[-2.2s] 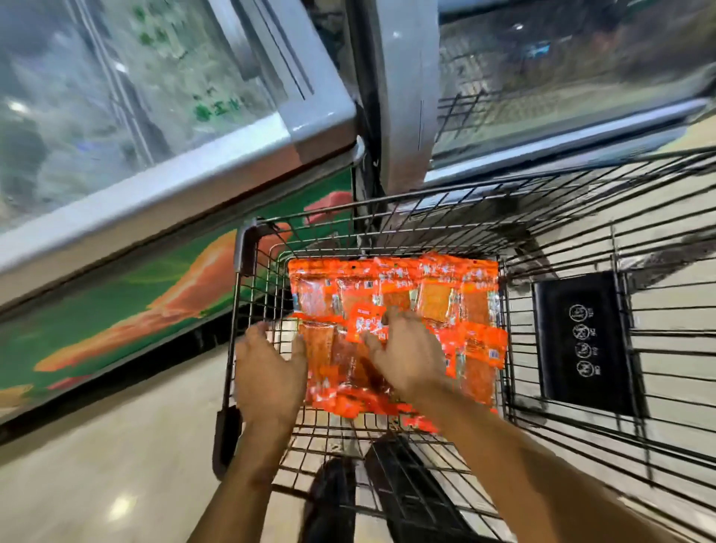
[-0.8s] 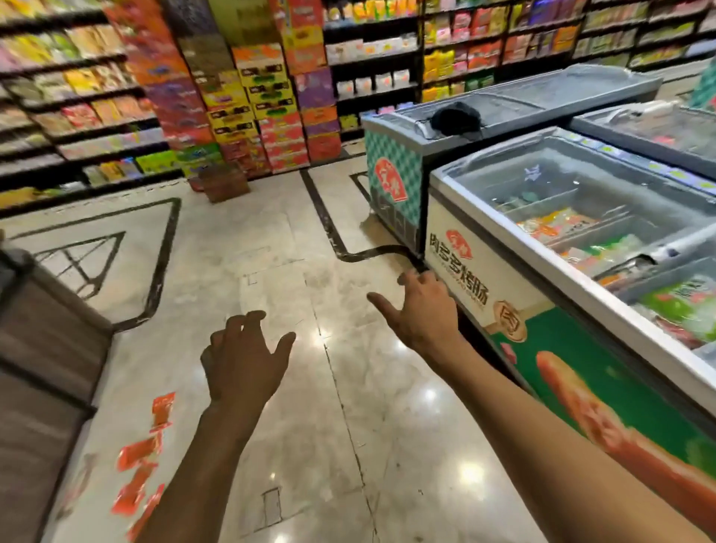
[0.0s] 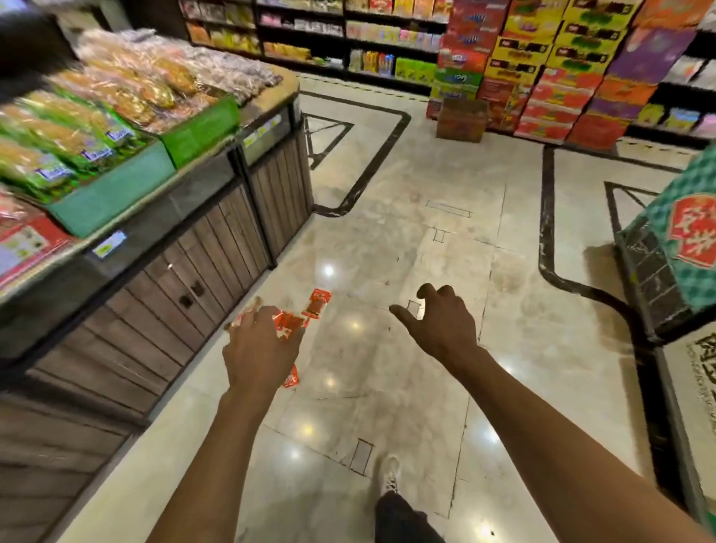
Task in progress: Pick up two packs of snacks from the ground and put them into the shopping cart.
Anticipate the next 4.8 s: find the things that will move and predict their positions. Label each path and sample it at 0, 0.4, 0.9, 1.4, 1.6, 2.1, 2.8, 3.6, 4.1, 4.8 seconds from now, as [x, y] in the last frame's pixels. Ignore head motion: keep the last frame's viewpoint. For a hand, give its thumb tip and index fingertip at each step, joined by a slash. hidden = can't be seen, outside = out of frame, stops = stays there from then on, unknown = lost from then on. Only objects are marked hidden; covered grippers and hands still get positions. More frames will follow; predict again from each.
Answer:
orange snack pack: [290, 377] [290, 377] [290, 377] [290, 377] [278, 379] [277, 380] [266, 301] [314, 190] [484, 260] outside
orange snack pack: [277, 347] [277, 347] [277, 347] [277, 347] [273, 349] [274, 345] [292, 272] [370, 197] [555, 303] outside
left hand: [303, 326]/[279, 310] [270, 284]/[247, 282] [253, 313]/[241, 314] [281, 361]/[273, 353] [286, 369]/[279, 355] [280, 366]/[274, 365] [270, 288]/[256, 288] [322, 180]/[317, 175] [507, 260]/[500, 237] outside
right hand: [392, 305]/[419, 296] [319, 252]/[337, 246] [278, 280]/[290, 276] [278, 337]/[279, 330] [274, 346]/[272, 335] [274, 344]/[276, 339] [286, 267]/[294, 263] [362, 179]/[380, 180] [564, 279]/[591, 287] outside

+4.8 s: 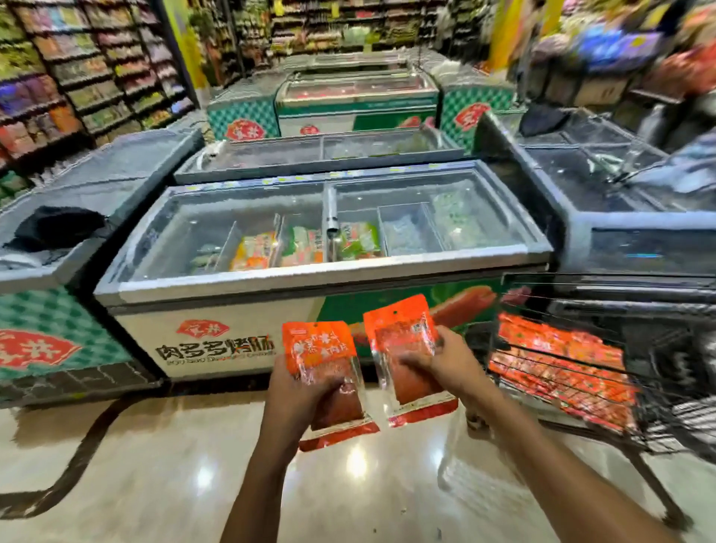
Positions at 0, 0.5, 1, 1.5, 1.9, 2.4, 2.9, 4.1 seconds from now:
orange snack pack: [328, 384] [494, 305] [591, 286] [612, 309] [600, 363] [600, 378] [622, 358] hidden
orange snack pack: [408, 360] [575, 288] [665, 295] [693, 318] [649, 363] [632, 384] [650, 356] hidden
left hand: [344, 380]/[315, 354] [514, 304]/[497, 282] [603, 292]/[614, 272] [631, 304]/[603, 296] [611, 364]/[585, 355] [595, 380]/[572, 369] [625, 351]/[604, 344] [708, 306]/[655, 295]
right hand: [396, 355]/[411, 339] [564, 285]/[572, 280] [646, 298]/[654, 298] [680, 325]/[683, 331] [637, 377]/[637, 381] [633, 402]/[644, 406] [640, 362]/[649, 369] [680, 247]/[652, 234]

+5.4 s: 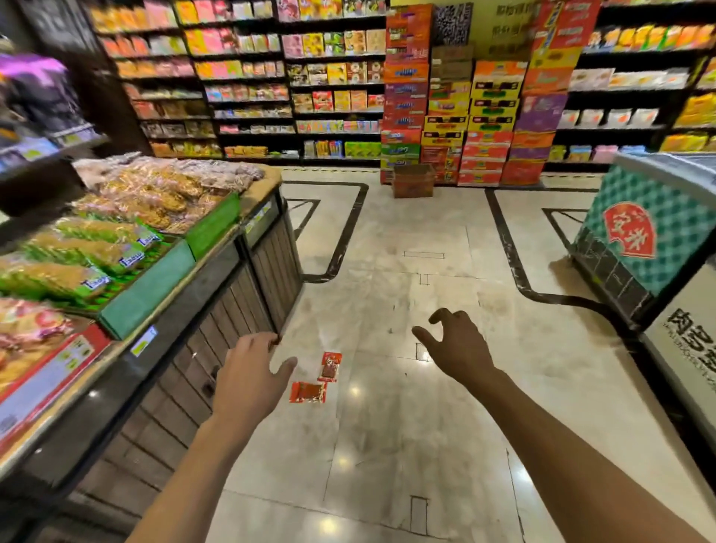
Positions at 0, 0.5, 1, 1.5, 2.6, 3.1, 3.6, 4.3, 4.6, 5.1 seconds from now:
orange snack pack: [308, 393] [308, 393] [308, 393] [308, 393] [318, 352] [305, 270] [370, 206] [507, 195] [604, 199] outside
orange snack pack: [330, 366] [330, 366] [330, 366] [330, 366] [345, 334] [347, 254] [430, 201] [576, 200] [679, 215] outside
left hand: [296, 355]/[276, 334] [276, 300]/[261, 292] [283, 300]/[276, 295] [309, 374]/[304, 364] [322, 348]/[316, 346] [315, 260]/[306, 264] [381, 197]/[366, 193] [526, 187]/[514, 182] [620, 196]/[614, 187] outside
right hand: [415, 327]/[431, 323] [342, 280]/[356, 278] [324, 290]/[333, 288] [330, 352]/[341, 349] [342, 332]/[346, 332] [346, 253]/[352, 250] [425, 195]/[438, 195] [575, 191]/[590, 193] [677, 206]/[694, 209] outside

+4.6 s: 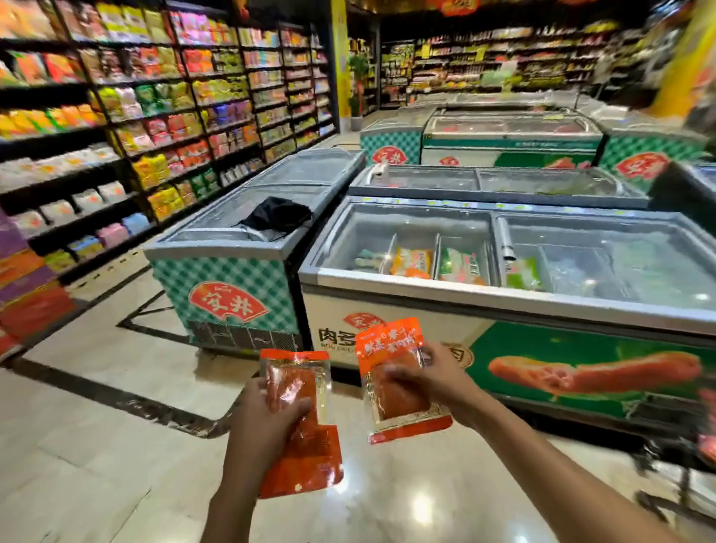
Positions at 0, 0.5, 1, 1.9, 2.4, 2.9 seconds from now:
orange snack pack: [299, 421] [503, 338] [686, 328] outside outside outside
orange snack pack: [402, 380] [616, 322] outside outside outside outside
left hand: [310, 399]/[280, 385] [530, 322]/[497, 309] [710, 317]/[678, 302] outside outside outside
right hand: [388, 372]/[392, 354] [604, 321]/[613, 314] outside outside outside outside

